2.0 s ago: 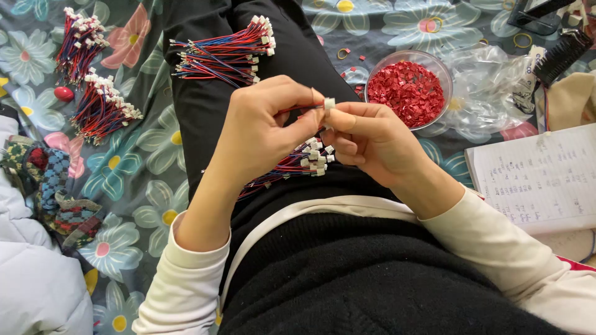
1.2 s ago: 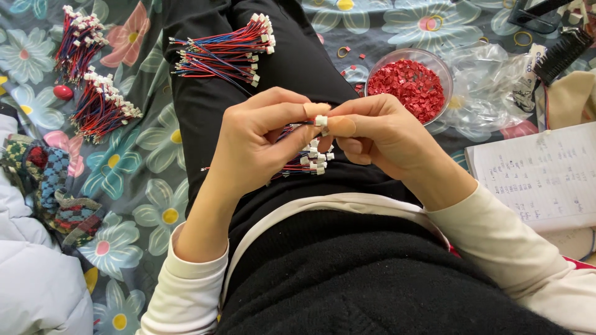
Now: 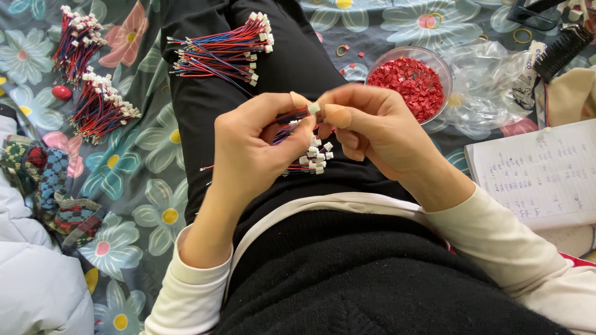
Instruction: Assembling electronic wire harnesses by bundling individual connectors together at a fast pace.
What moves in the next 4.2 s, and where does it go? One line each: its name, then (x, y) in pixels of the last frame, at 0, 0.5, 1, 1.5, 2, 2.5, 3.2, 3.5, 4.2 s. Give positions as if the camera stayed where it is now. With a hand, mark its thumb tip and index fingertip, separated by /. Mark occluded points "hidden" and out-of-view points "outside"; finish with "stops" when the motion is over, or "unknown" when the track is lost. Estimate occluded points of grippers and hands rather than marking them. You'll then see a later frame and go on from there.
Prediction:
bunch of red and blue wires with white connectors: (305, 112) (305, 121) (304, 130) (281, 100) (300, 93) (303, 92) (295, 88) (267, 93) (305, 101)
left hand: (310, 122)/(310, 109) (308, 125)/(317, 115) (314, 131)/(316, 126) (282, 113)/(287, 102) (306, 109)/(303, 102) (306, 104)/(304, 101) (301, 91)/(296, 97) (274, 100)/(271, 104) (306, 109)/(302, 102)
right hand: (328, 111)/(319, 111) (322, 119)/(312, 129) (324, 121)/(314, 130) (303, 167)/(299, 131) (306, 157)/(296, 142) (308, 149)/(302, 148) (320, 126)/(310, 133) (347, 102)/(340, 106) (344, 102)/(331, 102)

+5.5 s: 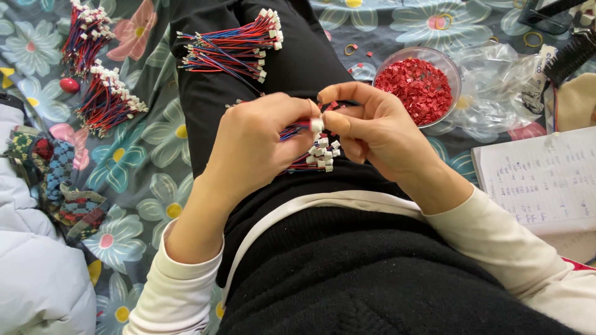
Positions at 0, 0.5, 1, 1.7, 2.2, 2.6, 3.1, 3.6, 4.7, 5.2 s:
bunch of red and blue wires with white connectors: (307, 126) (299, 121) (303, 134) (322, 91) (322, 93) (309, 109) (307, 111) (306, 111) (289, 97) (287, 84)
left hand: (308, 131)/(316, 121) (320, 124)/(310, 136) (310, 132)/(321, 118) (320, 108)/(316, 103) (322, 97)/(326, 88) (316, 113)/(328, 89) (317, 118)/(320, 100) (319, 118)/(313, 116) (313, 125)/(313, 114) (289, 102)/(296, 122)
right hand: (326, 117)/(322, 103) (325, 118)/(319, 127) (326, 118)/(331, 131) (328, 149)/(320, 143) (332, 108)/(323, 108) (333, 107)/(322, 108) (328, 105)/(325, 105) (328, 102)/(319, 108) (321, 112)/(319, 120) (321, 118)/(319, 124)

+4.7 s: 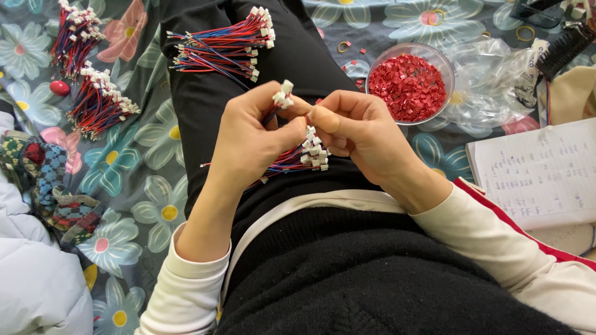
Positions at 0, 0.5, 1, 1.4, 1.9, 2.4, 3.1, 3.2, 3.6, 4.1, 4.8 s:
bunch of red and blue wires with white connectors: (281, 98) (279, 84) (285, 79) (299, 100) (304, 103) (295, 98) (298, 116) (297, 117) (303, 122) (263, 74) (313, 88)
left hand: (307, 125)/(306, 114) (281, 103)/(289, 122) (289, 91)/(272, 96) (294, 114)/(294, 114) (306, 114)/(307, 112) (316, 106)/(320, 108) (313, 121)/(313, 115) (316, 121)/(314, 115) (313, 124)/(320, 100) (269, 89)/(279, 74) (315, 98)/(310, 92)
right hand: (314, 112)/(313, 120) (315, 118)/(313, 124) (317, 158)/(335, 160) (312, 129)/(309, 137) (326, 108)/(316, 115) (327, 106)/(318, 109) (323, 101)/(319, 116) (324, 102)/(320, 116) (320, 105)/(318, 116) (304, 167)/(312, 155) (324, 137)/(316, 126)

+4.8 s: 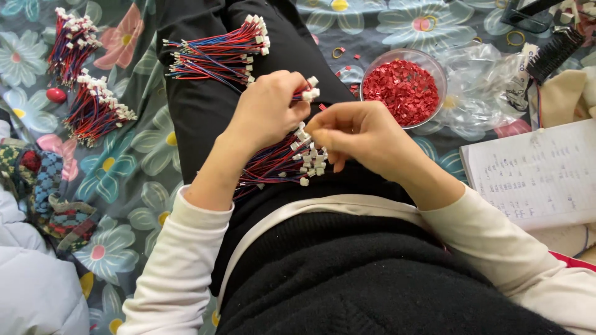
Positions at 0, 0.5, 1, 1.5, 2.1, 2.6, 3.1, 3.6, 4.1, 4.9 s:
bunch of red and blue wires with white connectors: (306, 92) (295, 107) (283, 118) (291, 128) (292, 136) (245, 71) (323, 97) (310, 95) (282, 86) (285, 119)
left hand: (308, 102)/(303, 96) (317, 115)/(320, 105) (309, 128)/(307, 113) (308, 133)/(315, 116) (304, 129)/(311, 126) (262, 80)/(278, 67) (328, 100)/(319, 102) (310, 109)/(307, 96) (300, 94)/(298, 104) (301, 124)/(303, 120)
right hand: (316, 140)/(309, 129) (330, 113)/(317, 114) (319, 120)/(309, 111) (315, 116)/(311, 122) (313, 118)/(314, 126) (304, 153)/(304, 151) (308, 157)/(307, 140) (305, 155)/(312, 151) (308, 131)/(299, 129) (313, 119)/(320, 100)

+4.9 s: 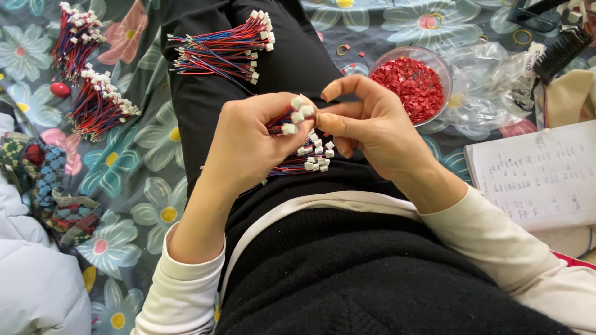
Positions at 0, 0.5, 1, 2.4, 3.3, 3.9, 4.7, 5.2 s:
bunch of red and blue wires with white connectors: (293, 117) (290, 122) (293, 129) (341, 94) (299, 117) (289, 126) (276, 118) (314, 95)
left hand: (309, 123)/(311, 119) (308, 121)/(313, 124) (307, 121)/(303, 131) (332, 110)/(329, 99) (320, 120)/(316, 109) (302, 132)/(308, 119) (294, 121)/(293, 111) (319, 105)/(315, 103)
right hand: (321, 118)/(328, 99) (324, 116)/(314, 120) (318, 114)/(304, 121) (311, 142)/(307, 137) (333, 110)/(326, 114) (324, 121)/(312, 127) (308, 147)/(302, 137) (299, 193)/(312, 199)

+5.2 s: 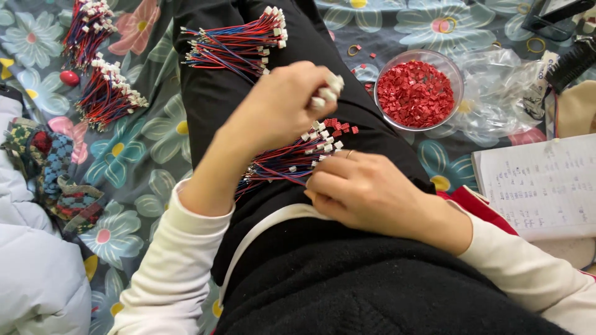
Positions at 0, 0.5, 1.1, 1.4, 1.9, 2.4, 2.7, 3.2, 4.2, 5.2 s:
bunch of red and blue wires with white connectors: (327, 91) (324, 76) (294, 84) (300, 77) (314, 80) (301, 102) (305, 115) (310, 121) (236, 48) (300, 93)
left hand: (331, 101)/(327, 99) (330, 89)/(318, 83) (303, 103)/(292, 95) (303, 88)/(288, 95) (330, 93)/(326, 100) (332, 111)/(329, 100) (324, 125)/(326, 106) (332, 125)/(329, 115) (262, 49)/(270, 57) (330, 103)/(336, 97)
right hand: (308, 187)/(321, 194) (312, 188)/(299, 181) (322, 171)/(307, 170) (334, 134)/(322, 140) (338, 103)/(332, 102) (341, 105)/(334, 103) (336, 113)/(334, 99) (338, 110)/(330, 114) (330, 150)/(339, 149) (349, 103)/(336, 103)

